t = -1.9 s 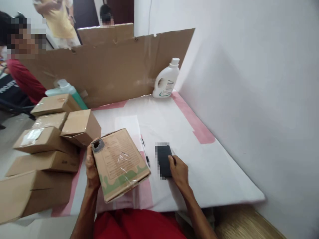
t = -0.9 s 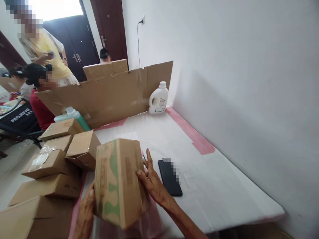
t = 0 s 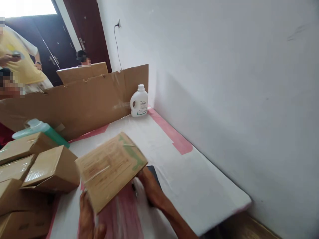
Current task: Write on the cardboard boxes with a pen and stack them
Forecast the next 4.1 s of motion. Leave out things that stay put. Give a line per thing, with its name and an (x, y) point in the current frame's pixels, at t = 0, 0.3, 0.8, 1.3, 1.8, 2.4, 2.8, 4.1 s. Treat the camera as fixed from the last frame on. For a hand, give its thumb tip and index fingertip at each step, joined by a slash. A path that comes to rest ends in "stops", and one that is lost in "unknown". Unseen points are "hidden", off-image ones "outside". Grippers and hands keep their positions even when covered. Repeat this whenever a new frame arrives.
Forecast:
cardboard box with green print: (111, 169) (152, 119) (151, 110) (147, 113) stops
taped cardboard box with corner hole: (52, 171) (52, 171) (52, 171) (52, 171) (52, 171) (95, 198) (89, 194) (79, 217)
left hand: (108, 210)/(99, 183) (149, 128)/(137, 119) (150, 114)/(139, 111) (143, 127)/(132, 120) (64, 193)/(46, 198) (88, 217)/(70, 204) (79, 202)/(73, 187) (40, 204)/(63, 179)
right hand: (138, 170)/(131, 160) (165, 120)/(158, 122) (160, 108)/(157, 113) (153, 118)/(155, 114) (77, 149)/(77, 151) (105, 175)/(109, 180) (110, 186)/(110, 191) (96, 207)/(102, 175)

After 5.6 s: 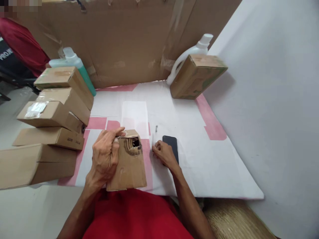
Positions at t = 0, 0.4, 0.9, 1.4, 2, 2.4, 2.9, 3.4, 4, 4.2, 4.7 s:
taped cardboard box with corner hole: (127, 163) (130, 165) (133, 167) (134, 168) (133, 169) (135, 169) (136, 170) (135, 169) (115, 190) (114, 190) (130, 136)
black smartphone: (171, 147) (171, 147) (171, 147) (171, 147) (171, 147) (171, 147) (171, 150) (198, 179) (147, 194) (147, 193) (151, 194)
pen with black cap: (156, 135) (182, 149) hidden hidden (156, 137) (153, 144) stops
left hand: (115, 138)/(124, 128) (120, 141)/(129, 132) (124, 143)/(133, 133) (124, 144)/(133, 134) (121, 143)/(130, 134) (121, 143)/(131, 134) (122, 144)/(132, 135) (123, 142)/(133, 136) (127, 144)/(136, 137) (128, 144)/(137, 138) (128, 144)/(138, 139)
right hand: (154, 147)/(155, 150) (163, 143)/(163, 140) (150, 152)/(146, 149) (149, 159)/(146, 160) (149, 144)/(151, 144) (151, 146)/(158, 140) (165, 152)/(168, 152) (217, 161)/(157, 169) (154, 159)/(122, 184) (155, 159)/(120, 189) (162, 165)/(121, 188)

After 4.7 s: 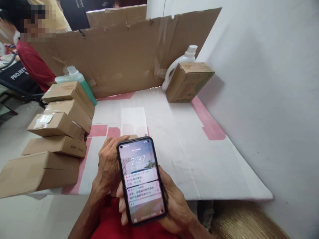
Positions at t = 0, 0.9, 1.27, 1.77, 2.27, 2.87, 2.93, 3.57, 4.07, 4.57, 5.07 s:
taped cardboard box with corner hole: (127, 138) (129, 163) (123, 154) (123, 155) (122, 157) (115, 152) (115, 152) (170, 122) (185, 107) (197, 96) (197, 96)
black smartphone: (142, 181) (161, 149) (163, 154) stops
left hand: (125, 146)/(135, 141) (116, 138)/(123, 132) (118, 130)/(124, 125) unknown
right hand: (155, 161)/(120, 184) (164, 141)/(159, 149) (168, 150)/(167, 153) (146, 161)/(149, 142) (133, 169)/(136, 149) (138, 142)/(133, 141) (138, 145)/(134, 141) (172, 137)/(170, 129) unknown

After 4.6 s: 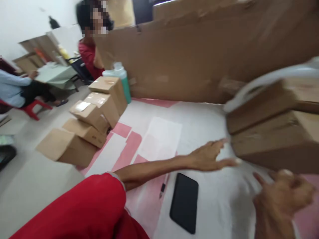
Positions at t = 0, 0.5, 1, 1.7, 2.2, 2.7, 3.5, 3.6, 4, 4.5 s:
cardboard box with blackened corner hole: (65, 149) (65, 149) (89, 160) (153, 147) (153, 165) (163, 161) (128, 212) (118, 205) (127, 204) (136, 203)
left hand: (244, 166)/(228, 141) (12, 158)/(1, 150) (78, 193)/(82, 174) (137, 182)/(132, 157) (135, 179)/(130, 144) (150, 153)/(151, 129) (123, 184)/(127, 162) (116, 178)/(120, 159) (123, 175)/(125, 157) (128, 178)/(130, 157)
right hand: (280, 164)/(278, 159) (102, 168)/(102, 164) (102, 175)/(105, 160) (171, 169)/(166, 160) (166, 185)/(175, 169) (168, 179)/(174, 180) (133, 177)/(143, 168) (124, 174)/(133, 166) (139, 174)/(152, 161) unknown

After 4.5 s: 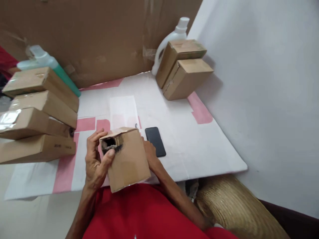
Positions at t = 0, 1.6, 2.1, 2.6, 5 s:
cardboard box with blackened corner hole: (126, 159) (119, 161) (117, 161) (120, 166) (115, 160)
black smartphone: (156, 141) (156, 141) (156, 141) (152, 140) (144, 151)
pen with black cap: hidden (192, 116) (152, 127) (131, 133) (131, 133)
left hand: (111, 149)/(104, 134) (111, 157)/(100, 137) (108, 153)/(98, 135) (112, 161)/(103, 137) (107, 150)/(97, 134)

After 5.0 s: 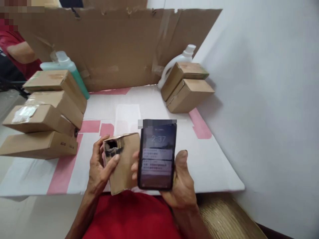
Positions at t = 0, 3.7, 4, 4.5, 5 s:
cardboard box with blackened corner hole: (123, 163) (200, 109) stops
slim cardboard box with white label: (40, 145) (48, 162) (102, 145) (119, 130) (124, 135)
left hand: (117, 152)/(107, 136) (59, 181)/(57, 170) (114, 179)/(102, 159) (122, 147)/(112, 123) (105, 138)/(101, 120)
right hand: (181, 147)/(142, 150) (82, 159)/(84, 143) (121, 138)/(119, 142) (142, 131)/(132, 133) (136, 141)/(136, 136)

